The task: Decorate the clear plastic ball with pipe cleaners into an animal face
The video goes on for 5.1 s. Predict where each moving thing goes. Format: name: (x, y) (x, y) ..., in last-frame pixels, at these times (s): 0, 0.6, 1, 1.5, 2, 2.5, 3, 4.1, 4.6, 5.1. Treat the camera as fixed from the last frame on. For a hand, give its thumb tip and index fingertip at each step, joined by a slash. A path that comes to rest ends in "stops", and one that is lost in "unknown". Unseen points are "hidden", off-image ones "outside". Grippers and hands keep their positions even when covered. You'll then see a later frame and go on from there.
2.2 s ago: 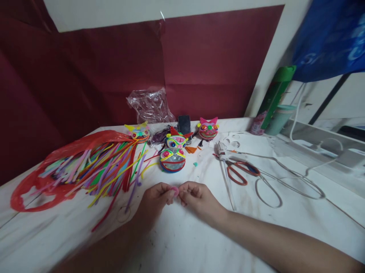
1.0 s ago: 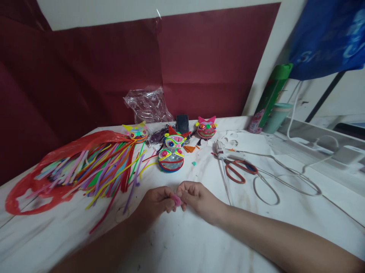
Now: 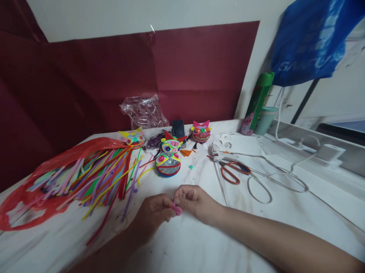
small pink pipe cleaner coil: (177, 209) (174, 203) (175, 200) (172, 199) (162, 187) (163, 190) (165, 191) (164, 190) (164, 190) (169, 198)
white hot glue gun: (216, 155) (216, 155) (217, 152) (218, 149) (207, 174) (201, 191) (201, 191) (203, 192) (222, 149) (222, 160)
left hand: (178, 211)/(173, 216) (175, 202)/(169, 209) (176, 197)/(168, 208) (173, 197)/(167, 205) (159, 188)/(161, 191) (161, 192)/(163, 194) (163, 192)/(164, 195) (162, 192)/(162, 196) (163, 191)/(162, 195) (170, 199)/(166, 203)
right hand: (173, 200)/(175, 204) (224, 144)/(222, 147) (234, 153)/(231, 154) (221, 153)/(221, 150) (207, 181)/(201, 178) (204, 203)/(196, 197) (206, 202)/(198, 190) (207, 202)/(201, 190) (220, 157)/(218, 157) (231, 163)/(228, 160)

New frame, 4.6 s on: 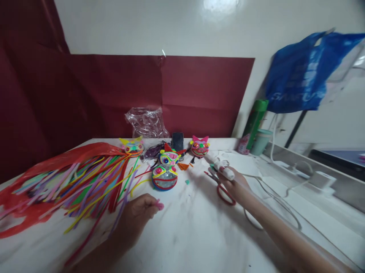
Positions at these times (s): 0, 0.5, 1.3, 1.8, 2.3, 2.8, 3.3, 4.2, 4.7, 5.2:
small pink pipe cleaner coil: (160, 206) (165, 215) (171, 229) (169, 224) (168, 220) (169, 222) (164, 211) (171, 213) (168, 213) (169, 216)
white hot glue gun: (221, 168) (220, 177) (222, 181) stops
left hand: (159, 206)/(158, 211) (165, 216)/(161, 220) (171, 231)/(169, 235) (165, 226)/(166, 229) (164, 215)/(164, 228) (167, 219)/(164, 229) (162, 208)/(161, 218) (168, 211)/(167, 219) (165, 212)/(163, 222) (166, 216)/(162, 229)
right hand: (219, 175)/(216, 175) (229, 182)/(226, 178) (170, 225)/(171, 226) (175, 223)/(171, 232) (168, 218)/(172, 225) (167, 222)/(172, 229) (169, 211)/(167, 204) (169, 214)/(175, 210) (167, 213)/(172, 222) (167, 215)/(172, 227)

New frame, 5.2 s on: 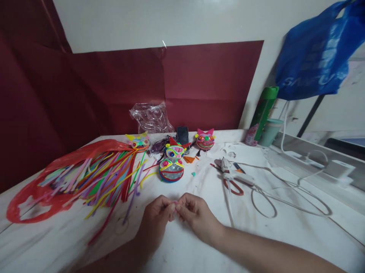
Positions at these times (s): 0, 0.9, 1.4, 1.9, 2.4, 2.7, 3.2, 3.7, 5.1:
left hand: (174, 204)/(170, 215) (176, 201)/(174, 210) (176, 200)/(175, 205) (171, 199)/(170, 206) (172, 197)/(170, 206) (172, 196)/(171, 204) (171, 199)/(171, 205) (174, 202)/(171, 213) (170, 194)/(171, 203)
right hand: (174, 202)/(179, 213) (175, 198)/(179, 206) (178, 195)/(179, 204) (184, 196)/(185, 202) (223, 148)/(221, 151) (234, 161)/(233, 162) (172, 200)/(177, 211) (174, 200)/(175, 216) (177, 193)/(179, 202)

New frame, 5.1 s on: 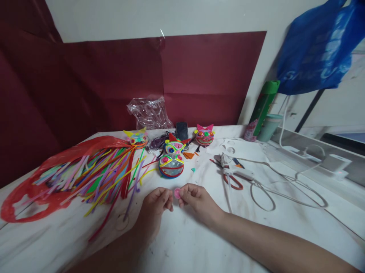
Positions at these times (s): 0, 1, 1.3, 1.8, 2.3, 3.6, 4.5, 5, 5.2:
small pink pipe cleaner coil: (177, 193) (185, 191) stops
white hot glue gun: (228, 166) (228, 166) (228, 166) (228, 166) (234, 164) (198, 193) stops
clear plastic ball with pink eyes outlined in yellow: (171, 166) (171, 166) (171, 166) (171, 166) (171, 166) (169, 176) stops
left hand: (170, 190)/(171, 199) (166, 186)/(167, 189) (168, 189)/(168, 192) (176, 192)/(173, 195) unknown
right hand: (178, 189)/(180, 198) (190, 176)/(192, 179) (205, 156)/(210, 164) (235, 158)/(230, 159) (236, 172)/(233, 169) (202, 198)/(202, 203) (203, 202)/(206, 206) stops

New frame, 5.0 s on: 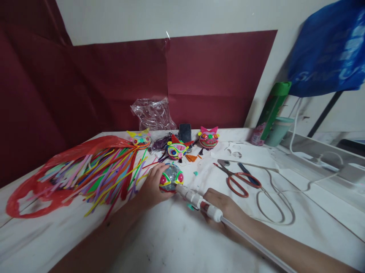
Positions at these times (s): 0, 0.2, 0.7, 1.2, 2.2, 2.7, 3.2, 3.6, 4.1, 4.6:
white hot glue gun: (200, 202) (199, 199) (201, 201) (201, 201) (201, 200) (201, 200) (201, 199) (200, 201) (204, 198) (221, 172)
left hand: (170, 190)/(169, 167) (171, 190)/(170, 167) (172, 191)/(170, 167) (171, 190)/(169, 167) (172, 190)/(169, 167) (172, 191)/(170, 168) (172, 191)/(169, 167) (172, 191)/(170, 167) (172, 190)/(169, 166) (169, 186)/(161, 163)
right hand: (203, 208)/(207, 214) (203, 206)/(207, 213) (204, 208)/(208, 214) (204, 208)/(208, 214) (205, 207)/(209, 214) (205, 206)/(208, 214) (206, 205)/(208, 213) (205, 209)/(209, 217) (206, 203)/(209, 209) (229, 181)/(228, 177)

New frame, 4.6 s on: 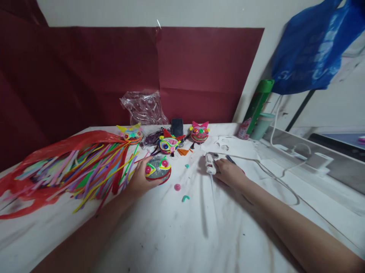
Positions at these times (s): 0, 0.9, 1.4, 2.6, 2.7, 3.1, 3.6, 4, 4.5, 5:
small pink pipe cleaner coil: (177, 187) (176, 180) (171, 183) (163, 172) (163, 173) (165, 175) hidden hidden hidden hidden
left hand: (161, 179)/(153, 157) (160, 179)/(153, 158) (163, 179)/(164, 177) (161, 176)/(158, 160) (161, 177)/(159, 160) (163, 177)/(160, 161) (163, 174)/(161, 163) (162, 174)/(160, 163) (164, 175)/(162, 164) (162, 175)/(162, 165)
right hand: (217, 172)/(216, 169) (177, 179)/(180, 184) (172, 182)/(173, 188) (166, 172)/(169, 175) (166, 173)/(169, 176) (168, 173)/(171, 177) (171, 174)/(173, 176) (167, 174)/(172, 174) (167, 174)/(174, 175) (166, 175)/(174, 177)

